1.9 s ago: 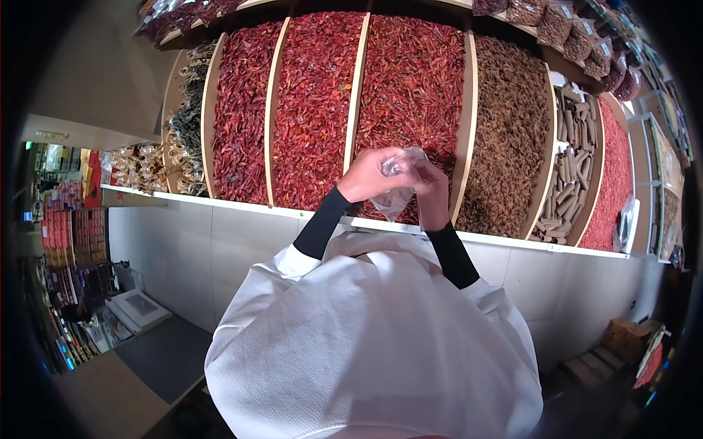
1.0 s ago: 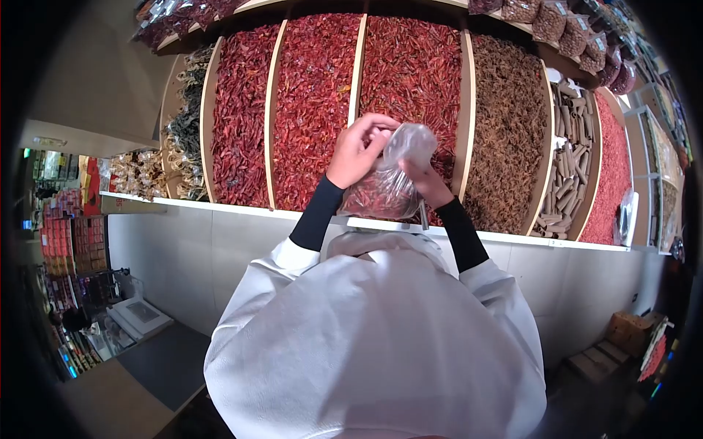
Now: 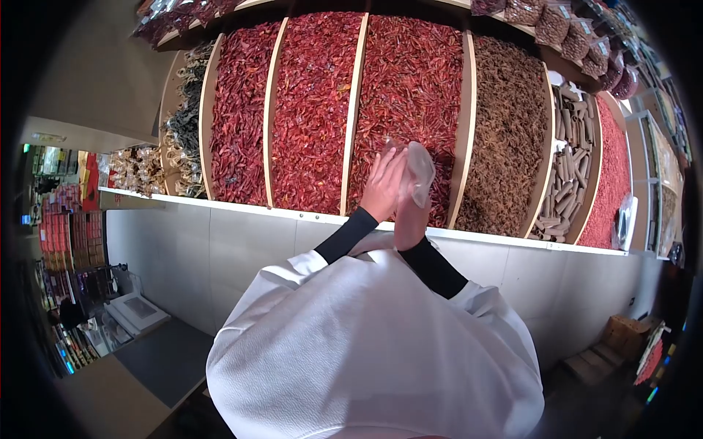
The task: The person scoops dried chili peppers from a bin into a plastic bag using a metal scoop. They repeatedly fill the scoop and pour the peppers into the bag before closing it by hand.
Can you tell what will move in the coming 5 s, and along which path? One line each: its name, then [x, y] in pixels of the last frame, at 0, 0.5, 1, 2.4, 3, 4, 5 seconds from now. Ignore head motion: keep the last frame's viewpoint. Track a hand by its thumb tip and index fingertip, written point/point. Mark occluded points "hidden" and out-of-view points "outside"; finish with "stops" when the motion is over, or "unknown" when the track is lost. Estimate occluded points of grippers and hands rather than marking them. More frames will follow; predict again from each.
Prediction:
clear plastic bag of dried chilies: [411, 178] [392, 174] [402, 156] hidden hidden hidden hidden
clear plastic zip bag: hidden hidden hidden [411, 127] [411, 188] [404, 176] [388, 198]
left hand: [406, 185]/[406, 156] [382, 151]/[402, 151] [382, 154]/[395, 153] [371, 115]/[387, 118] [375, 169]/[402, 168] [355, 197]/[352, 167] [350, 176]/[360, 176]
right hand: [408, 184]/[407, 171] [436, 191]/[427, 175] [431, 167]/[422, 162] [454, 127]/[452, 122] [460, 197]/[460, 194] [428, 182]/[426, 180] [440, 195]/[429, 187]

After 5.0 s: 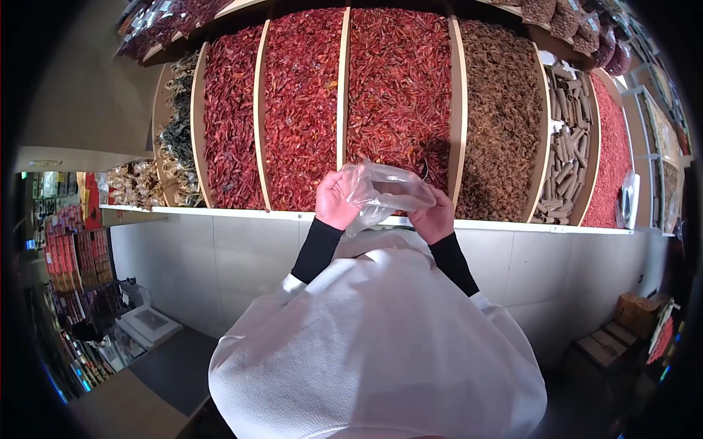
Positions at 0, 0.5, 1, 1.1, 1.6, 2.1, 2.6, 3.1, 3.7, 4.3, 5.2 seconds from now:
clear plastic zip bag: [381, 194] [361, 189] [328, 194] [323, 196] [292, 192] [268, 204] [222, 198] [208, 173] [217, 162] [219, 157] [215, 147]
metal scoop: [393, 181] [393, 181] [335, 181] [345, 179] [330, 172] [239, 322] [158, 256] [141, 192] [189, 171] [193, 163] [165, 180]
left hand: [340, 174]/[351, 174] [318, 185]/[327, 184] [289, 188]/[302, 183] [286, 189]/[298, 186] [260, 190]/[266, 186] [286, 203]/[294, 211] [235, 209]/[241, 215] [199, 174]/[204, 172] [204, 159]/[210, 160] [208, 154]/[213, 155] [231, 141]/[240, 142]
right hand: [434, 186]/[423, 179] [428, 208]/[427, 208] [406, 191]/[396, 199] [410, 190]/[404, 200] [422, 184]/[426, 184] [363, 252]/[368, 248] [307, 231]/[315, 231] [289, 210]/[293, 212] [313, 187]/[317, 190] [313, 180]/[308, 190] [304, 192]/[304, 201]

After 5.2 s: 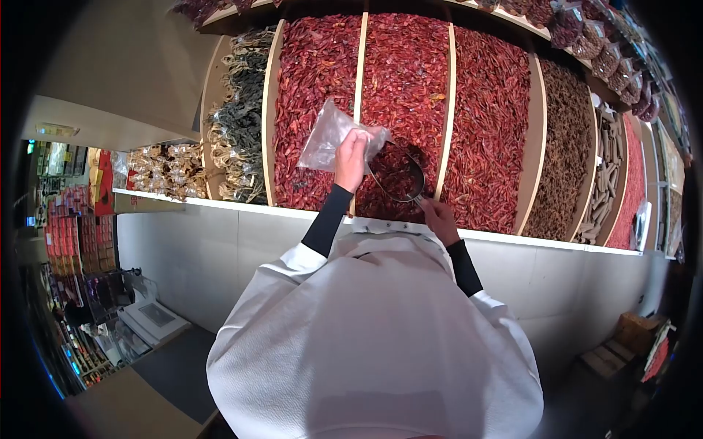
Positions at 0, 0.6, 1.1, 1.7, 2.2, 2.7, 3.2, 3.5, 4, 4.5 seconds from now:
clear plastic zip bag: [336, 138] [353, 158] [364, 159] [362, 148] [369, 153] [352, 137] [367, 139] [358, 138] [373, 138] [361, 154]
metal scoop: [397, 173] [384, 170] [389, 162] [424, 158] [410, 152] [406, 144] [419, 160] [417, 157] [421, 159] [382, 163]
left hand: [363, 135]/[370, 139] [366, 172]/[375, 179] [340, 155]/[349, 154] [326, 137]/[337, 136] [338, 145]/[349, 144] [317, 124]/[330, 123] [341, 125]/[354, 126] [330, 125]/[343, 124] [350, 121]/[362, 121] [363, 135]/[376, 142]
right hand: [423, 203]/[419, 212] [409, 197]/[411, 199] [415, 195]/[419, 185] [443, 196]/[439, 198] [416, 178]/[413, 188] [418, 172]/[411, 179] [435, 191]/[424, 191] [438, 190]/[427, 189] [443, 195]/[431, 194] [413, 186]/[415, 191]

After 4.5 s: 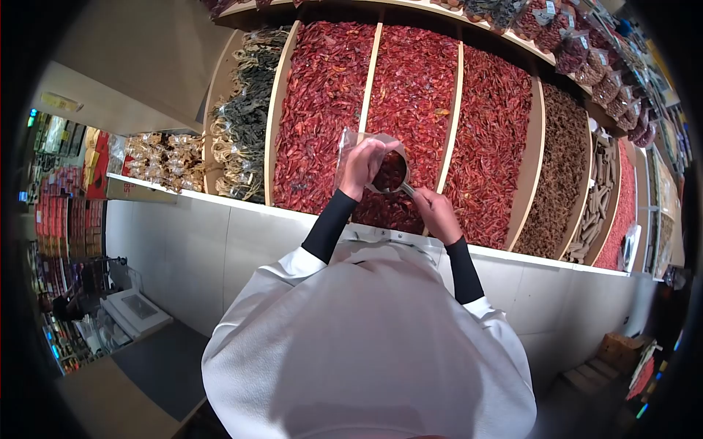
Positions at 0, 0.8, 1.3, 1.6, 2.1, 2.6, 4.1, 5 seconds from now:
metal scoop: [388, 171] [401, 159] [421, 184] [413, 156] [412, 144] [413, 155] [387, 166] [409, 208]
left hand: [372, 142]/[384, 150] [347, 135]/[358, 138] [357, 138]/[370, 140] [360, 139]/[375, 143] [360, 140]/[377, 145] [346, 133]/[358, 132] [347, 138]/[362, 135] [347, 138]/[363, 137]
right hand: [416, 196]/[417, 200] [431, 201]/[434, 191] [435, 216]/[431, 224] [420, 184]/[414, 191] [421, 171]/[410, 175] [432, 193]/[420, 190] [417, 196]/[422, 194] [431, 237]/[424, 242]

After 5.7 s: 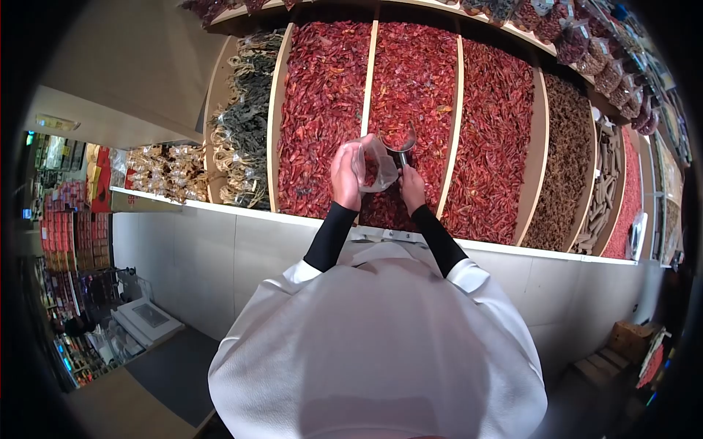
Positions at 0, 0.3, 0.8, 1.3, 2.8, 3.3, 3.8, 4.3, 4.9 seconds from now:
clear plastic zip bag: [373, 164] [373, 162] [377, 154] [377, 161] [349, 183] [355, 180] [359, 173] [381, 157] [382, 174]
metal scoop: [399, 138] [405, 143] [421, 159] [403, 180] [401, 190] [401, 178] [409, 174] [432, 173] [402, 183]
left hand: [347, 146]/[362, 146] [348, 144]/[363, 143] [355, 131]/[366, 130] [374, 140]/[385, 145] [330, 151]/[344, 155] [332, 149]/[344, 148] [326, 140]/[340, 138] [355, 133]/[368, 129] [373, 146]/[386, 144]
right hand: [406, 167]/[397, 174] [415, 170]/[408, 180] [443, 197]/[436, 208] [437, 208]/[438, 221] [437, 223]/[439, 226] [417, 202]/[416, 207] [426, 205]/[423, 204] [453, 206]/[447, 205] [437, 200]/[433, 201]

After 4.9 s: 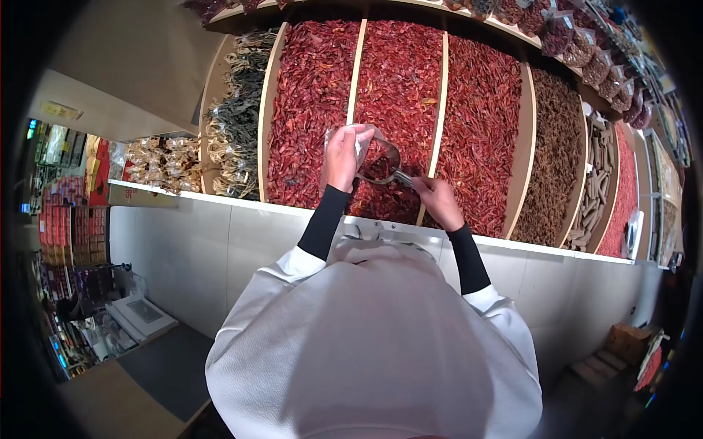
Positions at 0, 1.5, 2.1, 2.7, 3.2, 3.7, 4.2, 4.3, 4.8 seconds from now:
clear plastic zip bag: [360, 156] [330, 158] [338, 160] [362, 162] [358, 157] [352, 128] [373, 146] [380, 152] [378, 158]
metal scoop: [377, 161] [394, 170] [380, 164] [364, 163] [364, 163] [364, 163] [364, 163] [364, 163] hidden
left hand: [351, 129]/[365, 128] [298, 136]/[310, 127] [307, 132]/[324, 126] [339, 119]/[359, 120] [347, 110]/[365, 116] [298, 91]/[306, 80] [376, 161]/[376, 137] [376, 154]/[379, 149] [360, 134]/[375, 142]
right hand: [414, 181]/[412, 184] [421, 209]/[416, 208] [381, 206]/[383, 199] [392, 148]/[378, 145] [394, 133]/[393, 135] [406, 112]/[402, 115] [413, 121]/[408, 128] [415, 123]/[411, 129] [397, 167]/[391, 159]

